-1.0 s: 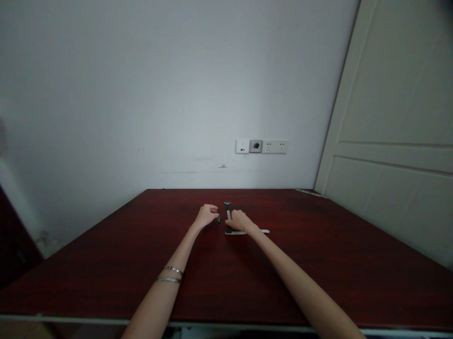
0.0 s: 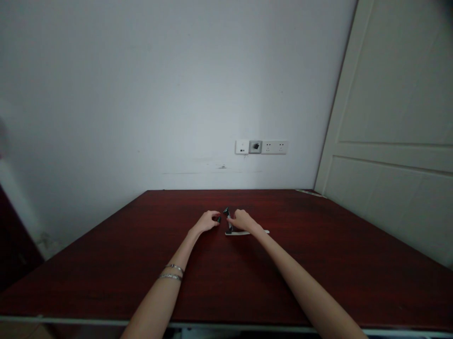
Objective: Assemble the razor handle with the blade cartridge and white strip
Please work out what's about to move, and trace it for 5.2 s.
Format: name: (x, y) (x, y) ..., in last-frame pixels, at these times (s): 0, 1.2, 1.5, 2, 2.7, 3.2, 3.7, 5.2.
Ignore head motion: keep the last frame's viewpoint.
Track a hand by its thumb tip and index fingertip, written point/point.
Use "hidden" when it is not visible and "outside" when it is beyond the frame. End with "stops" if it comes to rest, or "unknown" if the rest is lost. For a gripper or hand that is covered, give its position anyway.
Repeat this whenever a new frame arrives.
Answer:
small green blade cartridge: (219, 220) (227, 211) (227, 210) (229, 204) (229, 211) (242, 214) stops
left hand: (219, 224)/(222, 214) (230, 217)/(233, 206) (229, 216)/(231, 201) (229, 208)/(227, 207) (229, 213)/(228, 214) (237, 222)/(238, 209) (238, 223)/(241, 211) (239, 215)/(239, 206)
right hand: (228, 220)/(233, 222) (231, 210)/(230, 212) (232, 208)/(231, 210) (231, 203)/(230, 204) (232, 207)/(231, 209) (245, 212)/(244, 213) stops

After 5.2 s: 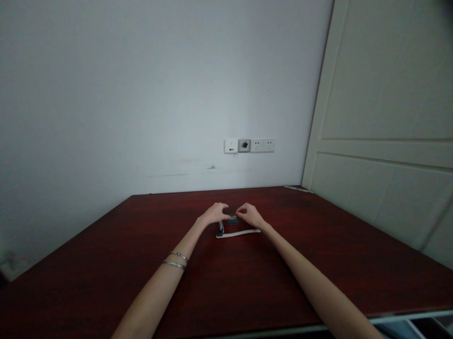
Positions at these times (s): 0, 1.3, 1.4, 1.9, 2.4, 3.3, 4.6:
razor with black and silver handle: (221, 224) (258, 204) (262, 205) (264, 208) stops
clear blade cartridge case: (233, 220) (233, 220) (233, 220) (233, 218) (239, 212) (280, 212) (277, 213)
long white toothbrush-like strip: (239, 234) (239, 234) (239, 234) (239, 234) (239, 234) (238, 233) (239, 219)
left hand: (229, 216)/(230, 207) (226, 219)/(226, 208) (229, 220)/(229, 208) (232, 224)/(234, 211) (240, 220)/(242, 205) (247, 230)/(245, 228) (241, 222)/(240, 224)
right hand: (238, 213)/(236, 214) (258, 209)/(259, 210) (263, 210)/(264, 212) (265, 213)/(266, 214) (256, 216)/(252, 206) (286, 216)/(280, 210) (253, 225)/(252, 228)

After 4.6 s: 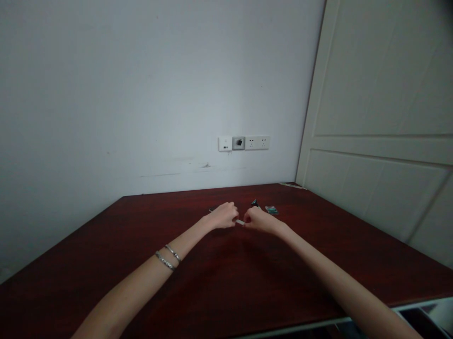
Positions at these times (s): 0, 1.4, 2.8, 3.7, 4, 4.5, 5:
long white toothbrush-like strip: (233, 219) (278, 213) (273, 227) stops
left hand: (235, 222)/(234, 224) (197, 217)/(196, 209) (205, 224)/(201, 212) unknown
right hand: (246, 225)/(246, 228) (286, 218)/(288, 216) (222, 221)/(225, 218) (226, 220)/(227, 215) (257, 206)/(258, 204) (265, 208)/(268, 207) (259, 210)/(261, 211)

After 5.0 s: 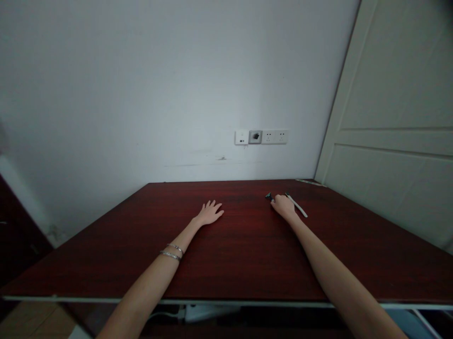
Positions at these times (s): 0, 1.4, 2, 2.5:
razor with black and silver handle: (272, 200) (234, 188) (213, 205) (213, 206)
right hand: (273, 201)/(276, 202) (236, 193)/(235, 190) (289, 200)/(295, 198) (293, 201)/(297, 202)

